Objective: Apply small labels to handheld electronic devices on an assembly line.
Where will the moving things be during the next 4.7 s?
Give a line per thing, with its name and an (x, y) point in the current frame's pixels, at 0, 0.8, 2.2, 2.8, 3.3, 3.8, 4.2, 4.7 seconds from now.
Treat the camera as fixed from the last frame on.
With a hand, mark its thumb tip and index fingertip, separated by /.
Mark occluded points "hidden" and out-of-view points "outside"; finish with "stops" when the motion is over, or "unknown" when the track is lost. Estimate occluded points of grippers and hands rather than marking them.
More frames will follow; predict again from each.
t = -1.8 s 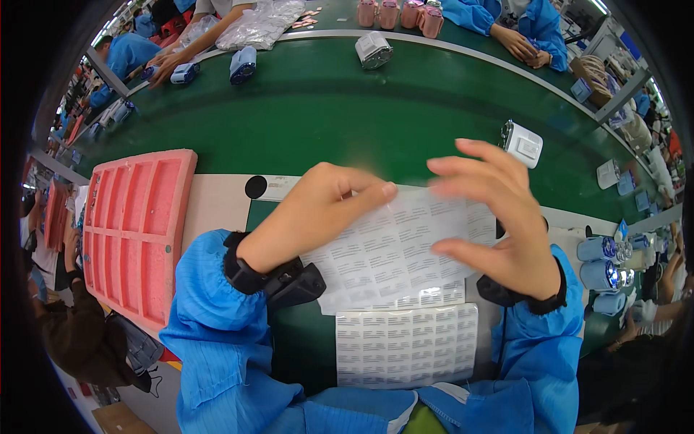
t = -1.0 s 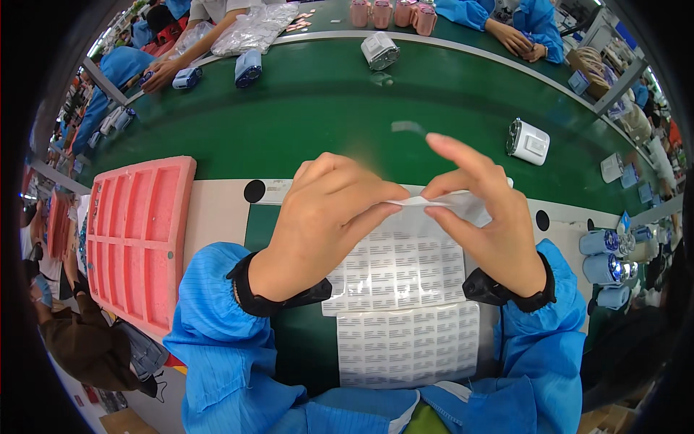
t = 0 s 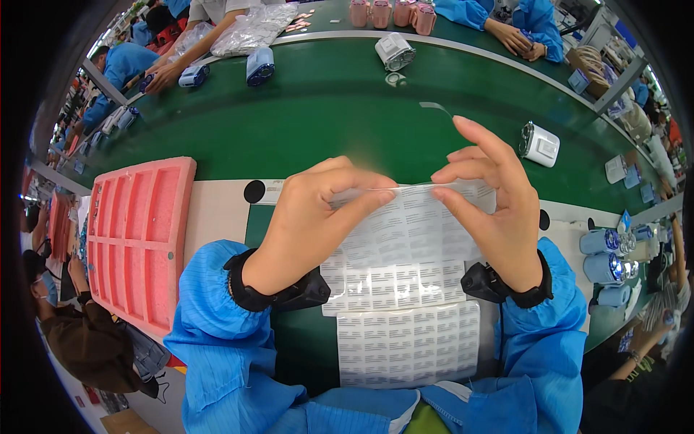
translucent label sheet: (407, 222) (430, 245) stops
white handheld device: (395, 51) (395, 51) (520, 140) (525, 141) (539, 150) (532, 127) (575, 133) (575, 133)
light blue handheld device: (260, 66) (260, 66) (260, 66) (260, 66) (260, 66) (317, 55) (348, 55) (479, 137)
small clear label: (436, 107) hidden (569, 83) (564, 95) hidden hidden hidden (532, 159)
small clear label: (418, 188) (524, 146) (518, 167) (513, 170) (492, 171) hidden hidden hidden
left hand: (385, 198)/(386, 188) (384, 166)/(375, 137) (492, 156)/(447, 79) (494, 181)/(454, 94) (485, 150)/(457, 100) (334, 68)/(313, 44) (326, 44)/(348, 47) (513, 134)/(471, 83)
right hand: (440, 193)/(455, 117) (546, 157)/(584, 84) (540, 172)/(578, 92) (531, 179)/(581, 104) (510, 160)/(528, 79) (531, 124)/(557, 109) (535, 111)/(541, 99) (544, 168)/(548, 168)

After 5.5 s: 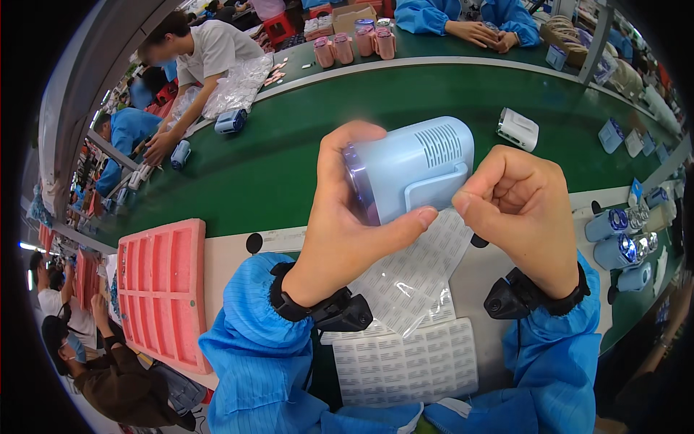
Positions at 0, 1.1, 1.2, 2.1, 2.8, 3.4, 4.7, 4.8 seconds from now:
light blue handheld device: (410, 170) (406, 167) (405, 166) (439, 169) (506, 131) stops
left hand: (419, 213)/(371, 128) (425, 213)/(370, 137) (425, 213)/(369, 136) (420, 189)/(379, 133) (273, 378)/outside (212, 412)/outside (388, 246)/(387, 232) (390, 246)/(390, 237)
right hand: (457, 201)/(472, 199) (454, 195)/(468, 197) (453, 195)/(469, 197) (438, 188)/(433, 104) (506, 126)/(519, 115) (484, 147)/(483, 126) (426, 236)/(421, 225) (421, 239)/(419, 230)

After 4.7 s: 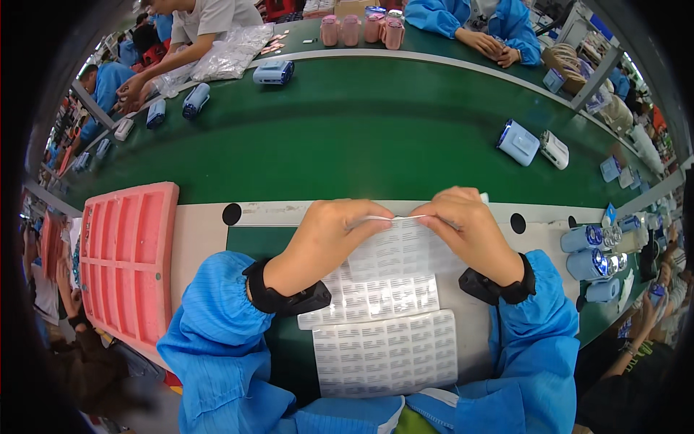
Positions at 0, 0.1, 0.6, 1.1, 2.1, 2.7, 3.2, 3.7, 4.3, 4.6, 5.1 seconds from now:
translucent label sheet: (403, 245) (404, 250) (414, 251) (414, 255) (419, 234) (427, 222) (410, 235) (420, 256) (429, 245) (436, 247) (438, 248)
small clear label: hidden hidden hidden hidden (400, 167) (397, 189) (415, 143) hidden hidden hidden (391, 161)
left hand: (384, 230)/(384, 216) (386, 230)/(386, 222) (388, 232)/(384, 223) (388, 233)/(387, 225) (377, 216)/(386, 209) (392, 224)/(398, 210) (367, 209)/(372, 208) (370, 221)/(363, 225) (376, 223)/(376, 215) (383, 224)/(384, 204) (388, 232)/(387, 192)
right hand: (422, 225)/(419, 213) (419, 227)/(418, 218) (417, 232)/(419, 224) (417, 238)/(418, 229) (415, 231)/(419, 172) (421, 232)/(416, 194) (432, 218)/(436, 158) (435, 224)/(427, 168) (403, 217)/(405, 166) stops

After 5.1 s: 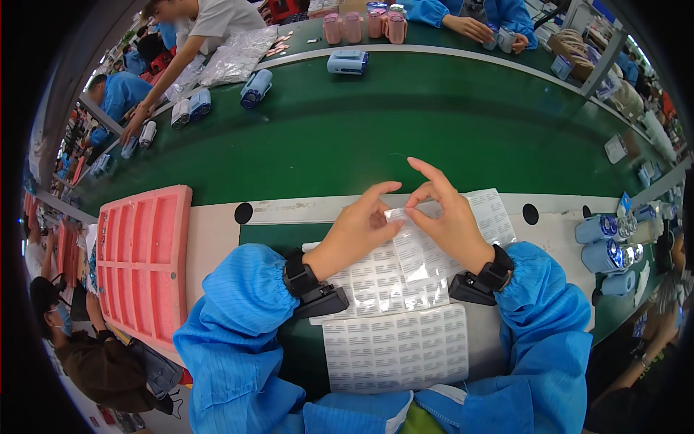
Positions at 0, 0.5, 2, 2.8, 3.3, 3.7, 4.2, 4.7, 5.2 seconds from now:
translucent label sheet: (449, 241) (431, 255) hidden hidden (426, 252) stops
light blue handheld device: (347, 63) (347, 63) (347, 63) (347, 63) (347, 63) (347, 63) (347, 63) (347, 63) (447, 61)
small clear label: (399, 155) (446, 126) hidden hidden (449, 141) (444, 140) (444, 138) (454, 138) (465, 138)
small clear label: (397, 210) (429, 174) hidden hidden (431, 173) (427, 175) (423, 180) hidden hidden
left hand: (399, 226)/(398, 187) (382, 242)/(392, 217) (397, 376)/(390, 326) (396, 302)/(377, 265) (356, 159)/(344, 156) (355, 181)/(346, 177) (359, 154)/(348, 153) (412, 74)/(415, 44) (420, 80)/(418, 55)
right hand: (412, 212)/(413, 162) (447, 180)/(449, 139) (468, 164)/(454, 144) unknown

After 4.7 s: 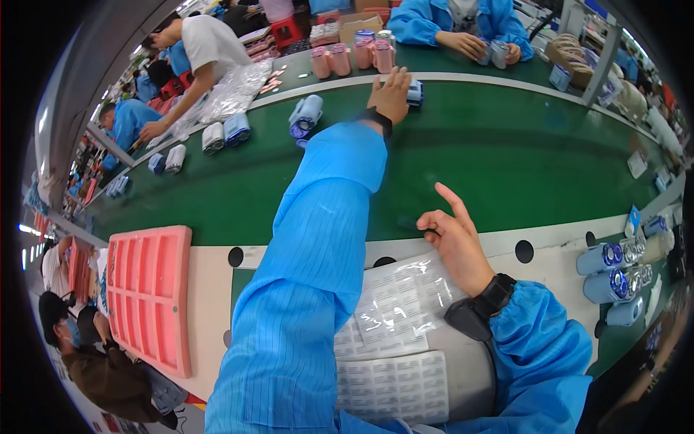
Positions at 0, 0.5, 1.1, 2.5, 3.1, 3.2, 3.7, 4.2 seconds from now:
light blue handheld device: (408, 92) (417, 95) (414, 104) (446, 225) (397, 237) (393, 235) (385, 238) (377, 239)
small clear label: (444, 175) (453, 175) (504, 143) hidden (488, 145) (494, 144) (479, 166) (532, 144)
small clear label: hidden hidden (465, 175) hidden (429, 259) (425, 257) (408, 258) (404, 256)
left hand: (407, 104)/(407, 71) (416, 108)/(412, 82) (424, 108)/(415, 100) (409, 240)/(421, 206) (382, 258)/(365, 183) (387, 269)/(356, 181) (397, 276)/(361, 196) (393, 273)/(357, 199)
right hand: (440, 213)/(435, 187) (460, 205)/(458, 184) (498, 188)/(510, 154) (435, 242)/(534, 164) (453, 264)/(494, 160) (453, 264)/(498, 161) (434, 262)/(482, 173) (437, 254)/(509, 160)

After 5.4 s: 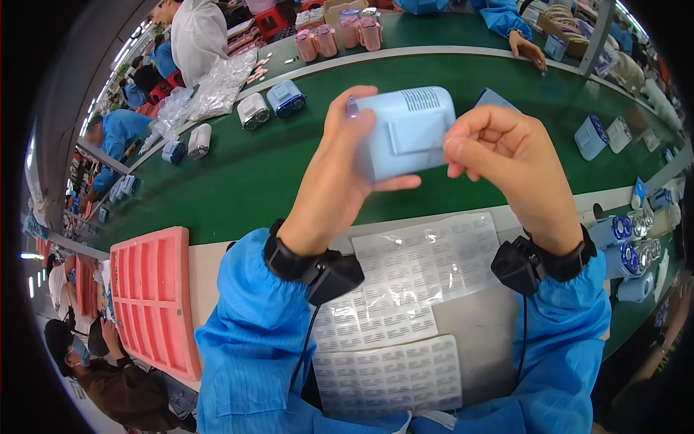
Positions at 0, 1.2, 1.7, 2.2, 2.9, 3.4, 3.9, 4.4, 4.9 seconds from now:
translucent label sheet: (426, 263) (426, 263) (430, 257) (369, 222) (362, 228) (358, 231) (350, 244) (352, 283) (352, 283)
light blue handheld device: (401, 132) (388, 133) (458, 132) (458, 132) (458, 132) hidden hidden hidden hidden
light blue handheld device: (286, 99) (286, 99) (286, 99) (286, 99) (286, 99) (286, 99) (286, 99) (286, 99) (318, 92)
small clear label: (429, 146) (418, 150) (464, 123) (464, 123) hidden hidden hidden hidden hidden
left hand: (365, 109)/(375, 91) (408, 164)/(357, 91) (396, 253)/(391, 224) (386, 192)/(374, 176) (363, 189)/(358, 185) (367, 198)/(363, 188) (349, 196)/(353, 189) (355, 95)/(355, 62) (309, 73)/(312, 73)
right hand: (457, 142)/(454, 144) (460, 139)/(473, 95) (469, 128)/(479, 89) (419, 208)/(424, 203) (416, 172)/(412, 175) (405, 181)/(392, 125) (411, 161)/(375, 106) (423, 136)/(419, 87) (437, 129)/(431, 78)

